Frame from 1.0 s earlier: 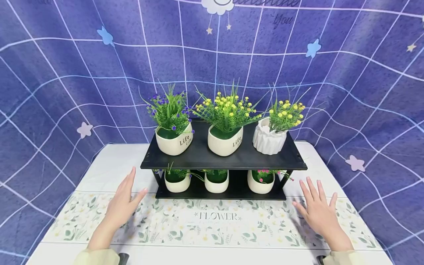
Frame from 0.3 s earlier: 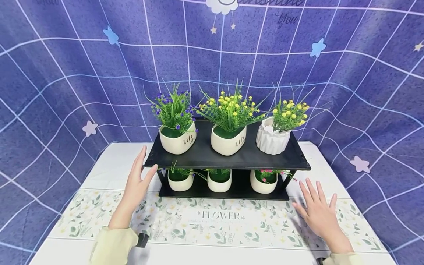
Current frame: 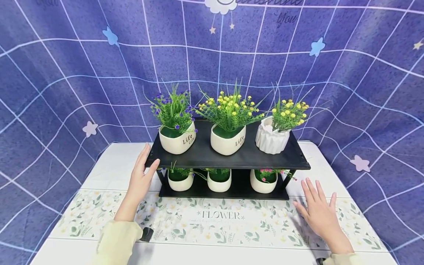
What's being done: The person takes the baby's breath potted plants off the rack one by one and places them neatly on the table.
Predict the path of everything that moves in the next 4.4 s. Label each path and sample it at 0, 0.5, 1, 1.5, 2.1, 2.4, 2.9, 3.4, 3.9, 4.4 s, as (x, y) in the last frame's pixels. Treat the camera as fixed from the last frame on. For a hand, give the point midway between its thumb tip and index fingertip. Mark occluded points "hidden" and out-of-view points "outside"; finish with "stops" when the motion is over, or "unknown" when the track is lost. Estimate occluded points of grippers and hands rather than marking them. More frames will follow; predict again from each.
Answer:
right hand: (293, 191) (299, 187) (317, 171) (312, 156) (294, 143) (287, 138) (281, 134) (278, 129) (276, 125) (274, 126)

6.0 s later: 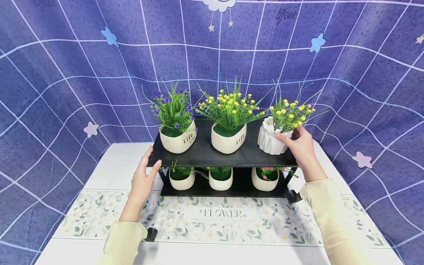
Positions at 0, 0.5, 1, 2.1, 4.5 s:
yellow flowers in ribbed white pot: (280, 129) (282, 131) (289, 137) (310, 159) hidden
right hand: (276, 126) (277, 130) (284, 136) (303, 160) unknown

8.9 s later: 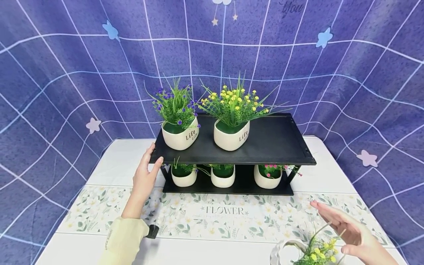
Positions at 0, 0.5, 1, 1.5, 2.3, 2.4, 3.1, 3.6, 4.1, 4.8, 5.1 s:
right hand: (323, 223) (321, 204) (317, 180) (316, 154) (305, 144) (304, 144) (298, 148) stops

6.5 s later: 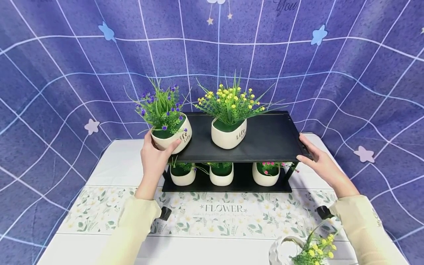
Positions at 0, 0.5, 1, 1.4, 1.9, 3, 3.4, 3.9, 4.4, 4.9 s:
purple flowers in cream pot: (167, 125) (173, 133) (187, 143) (197, 153) (211, 175) (233, 219) (237, 231) (239, 238) (243, 243) (242, 244)
left hand: (162, 134) (167, 143) (175, 154) (187, 163) (193, 184) (217, 218) (221, 227) (225, 232) (227, 241) (224, 240)

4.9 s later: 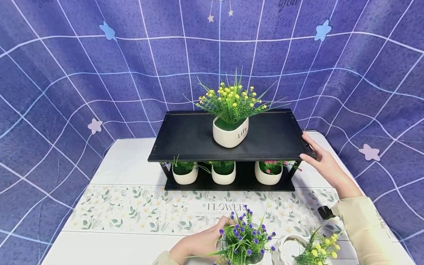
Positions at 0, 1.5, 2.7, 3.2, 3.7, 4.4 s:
purple flowers in cream pot: (244, 244) (254, 246) stops
left hand: (226, 239) (234, 243) (219, 192) (210, 149) (214, 135) (218, 129)

